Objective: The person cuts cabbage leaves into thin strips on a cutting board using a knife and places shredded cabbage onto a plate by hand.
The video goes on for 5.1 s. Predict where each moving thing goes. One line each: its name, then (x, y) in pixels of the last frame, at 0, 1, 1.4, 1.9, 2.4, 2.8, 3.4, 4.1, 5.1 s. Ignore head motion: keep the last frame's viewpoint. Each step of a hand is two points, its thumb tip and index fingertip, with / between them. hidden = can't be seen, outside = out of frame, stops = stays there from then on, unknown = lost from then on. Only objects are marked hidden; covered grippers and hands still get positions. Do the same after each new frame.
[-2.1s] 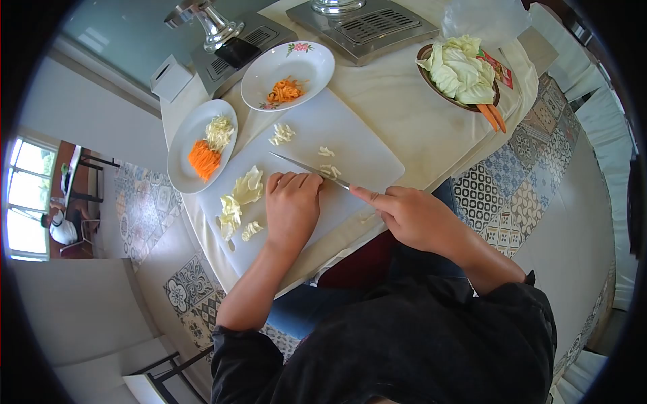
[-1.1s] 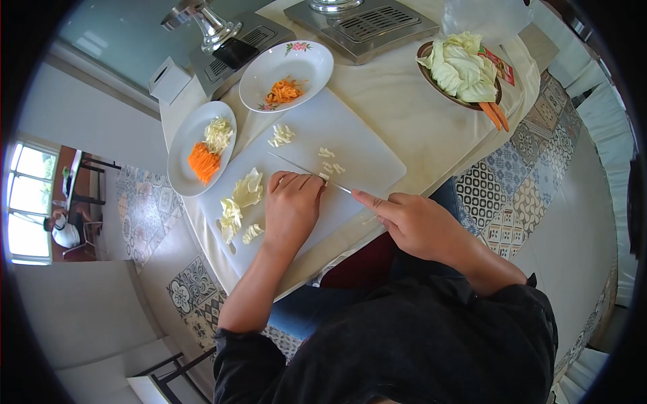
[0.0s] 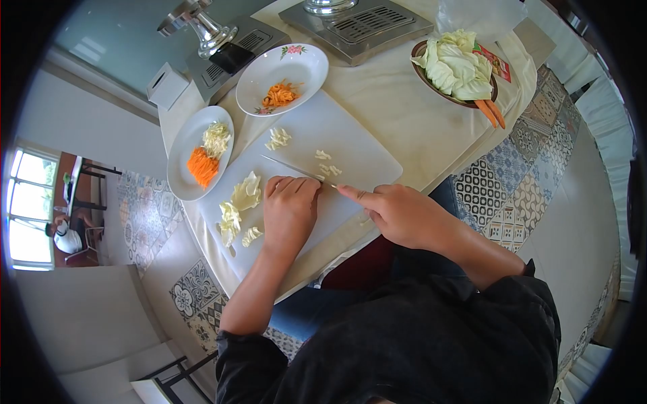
kitchen knife with white handle: (323, 181) (331, 186) (328, 183) (335, 186) (328, 182) (342, 184) (337, 188) (342, 192) (327, 184)
right hand: (372, 213)/(344, 188) (380, 218)/(351, 192) (375, 214)/(347, 189) (384, 219)/(353, 194) (377, 211)/(347, 187) (386, 212)/(357, 188) (389, 221)/(358, 194) (393, 225)/(361, 201) (374, 213)/(345, 189)

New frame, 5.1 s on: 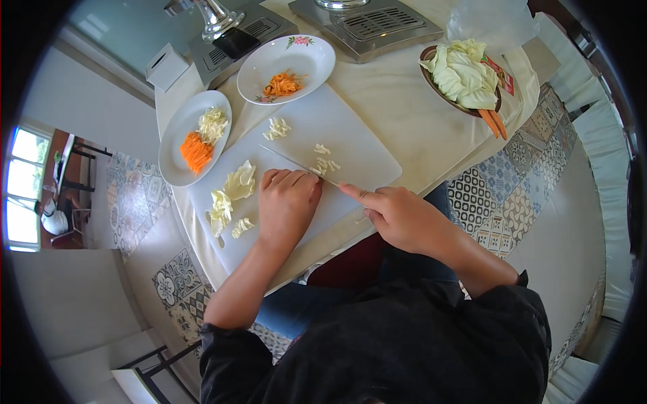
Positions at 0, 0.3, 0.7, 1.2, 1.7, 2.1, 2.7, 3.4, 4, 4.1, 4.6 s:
kitchen knife with white handle: (326, 179) (337, 184) (344, 190) (337, 190) (342, 193) (347, 197) (341, 191) (335, 189) (358, 195) stops
right hand: (372, 212)/(344, 186) (383, 219)/(356, 190) (377, 221)/(352, 186) (371, 228)/(347, 192) (379, 235)/(356, 197) (385, 241)/(362, 201) (378, 231)/(355, 196) (373, 230)/(350, 198) (398, 235)/(375, 201) (396, 233)/(374, 199) unknown

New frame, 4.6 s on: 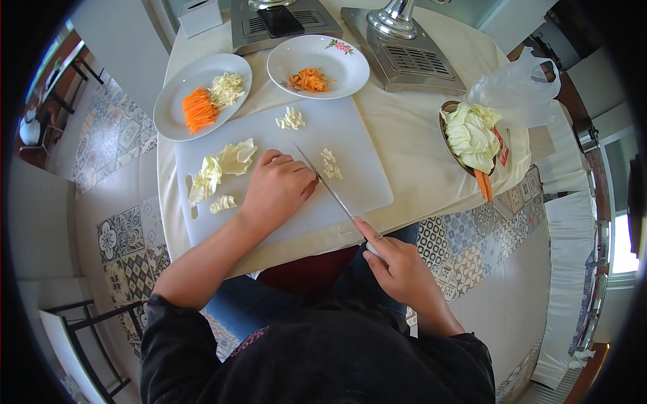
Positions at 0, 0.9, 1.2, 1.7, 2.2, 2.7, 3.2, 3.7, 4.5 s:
kitchen knife with white handle: (351, 208) (347, 209) (341, 202) (348, 198) (359, 202) (367, 203) (360, 194) (366, 218) (397, 196)
left hand: (310, 183)/(305, 184) (311, 182)/(305, 185) (308, 184)/(306, 184) (308, 183)/(308, 180) (315, 183)/(314, 173) (311, 184)/(313, 178) (321, 173)/(321, 159) (322, 181)/(320, 176) (321, 181)/(339, 176)

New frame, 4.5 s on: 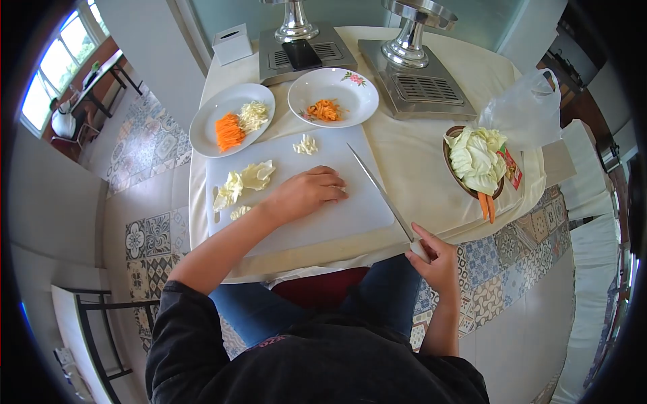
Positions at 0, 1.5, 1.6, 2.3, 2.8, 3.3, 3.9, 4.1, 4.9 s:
kitchen knife with white handle: (398, 217) (388, 220) (389, 218) (354, 197) (345, 194) (354, 205) (370, 209) (370, 215) (365, 223)
small bunch of shredded cabbage: (335, 192) (316, 144) (313, 142) (309, 147) stops
small folded cabbage leaf piece: (240, 212) (240, 212) (240, 212) (240, 212) (240, 212) (235, 214) (280, 203) (317, 198) (308, 199)
left hand: (328, 200)/(344, 196) (322, 150)/(321, 142) (316, 143)/(315, 135) (298, 151)/(308, 135) (283, 142)/(288, 125) (231, 218)/(228, 210) (281, 202)/(277, 206) (313, 201)/(311, 198) (305, 208)/(303, 194)
right hand: (409, 255)/(413, 226) (400, 256)/(401, 227) (400, 253)/(400, 224) (363, 222)/(361, 191) (356, 223)/(353, 192) (370, 238)/(367, 204) (386, 248)/(383, 213) (384, 251)/(382, 219) (379, 258)/(377, 225)

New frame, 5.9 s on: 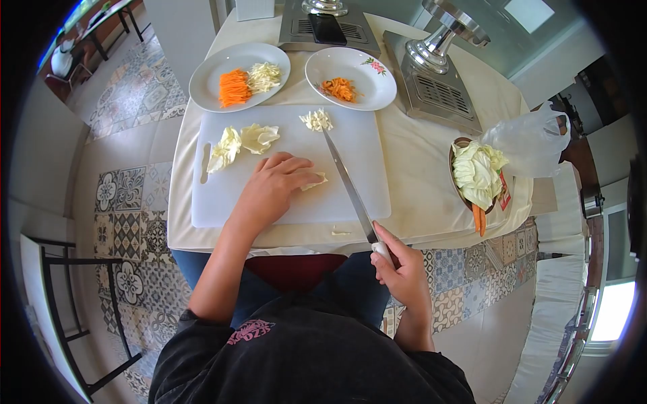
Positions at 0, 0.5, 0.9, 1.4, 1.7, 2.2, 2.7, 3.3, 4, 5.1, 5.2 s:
kitchen knife with white handle: (365, 218) (362, 221) (354, 222) (361, 220) (364, 220) (365, 221) (369, 221) (366, 220) (367, 221) (350, 230) (352, 231)
small folded cabbage leaf piece: (315, 181) (321, 181) (321, 181) (319, 195) (319, 194) (319, 200) (307, 186) (304, 184) (321, 178) stops
left hand: (291, 187)/(314, 173) (310, 193)/(313, 180) (313, 195)/(318, 184) (312, 202)/(314, 192) (308, 194)/(310, 187) (313, 200)/(315, 169) (301, 184)/(304, 162) (306, 162)/(303, 153) (316, 168)/(323, 165) (320, 189)/(319, 185) (319, 189)/(319, 185)
right hand: (373, 258)/(374, 229) (371, 259)/(373, 226) (363, 260)/(365, 225) (369, 257)/(372, 224) (371, 257)/(374, 223) (372, 258)/(375, 226) (377, 258)/(380, 225) (373, 258)/(376, 226) (375, 259)/(379, 228) (360, 273)/(358, 237) (360, 273)/(358, 237)

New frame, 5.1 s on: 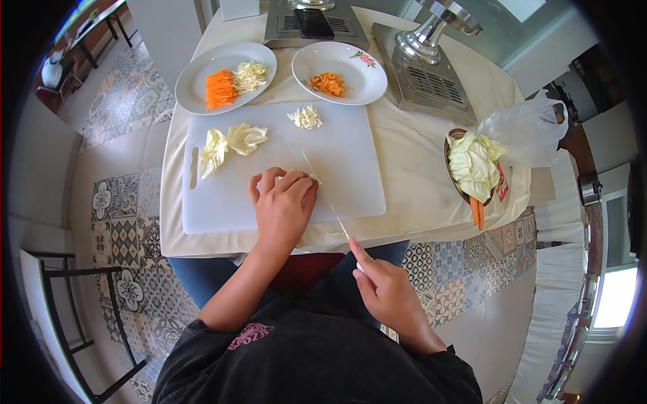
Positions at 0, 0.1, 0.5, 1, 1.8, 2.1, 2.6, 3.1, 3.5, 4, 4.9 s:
kitchen knife with white handle: (344, 230) (345, 231) (332, 208) (335, 206) (346, 230) (336, 216) (346, 219) (338, 221) (336, 216) (338, 212) (329, 209)
small folded cabbage leaf piece: (313, 179) (313, 178) (312, 178) (308, 179) (310, 178) (310, 177) (304, 179) (300, 177) stops
right hand: (356, 274)/(352, 237) (356, 274)/(352, 237) (342, 248)/(338, 214) (349, 246)/(345, 209) (364, 272)/(356, 234) (349, 257)/(342, 220) (360, 252)/(354, 215) (354, 261)/(347, 223) (350, 256)/(343, 219) (356, 249)/(347, 215) (346, 250)/(336, 212)

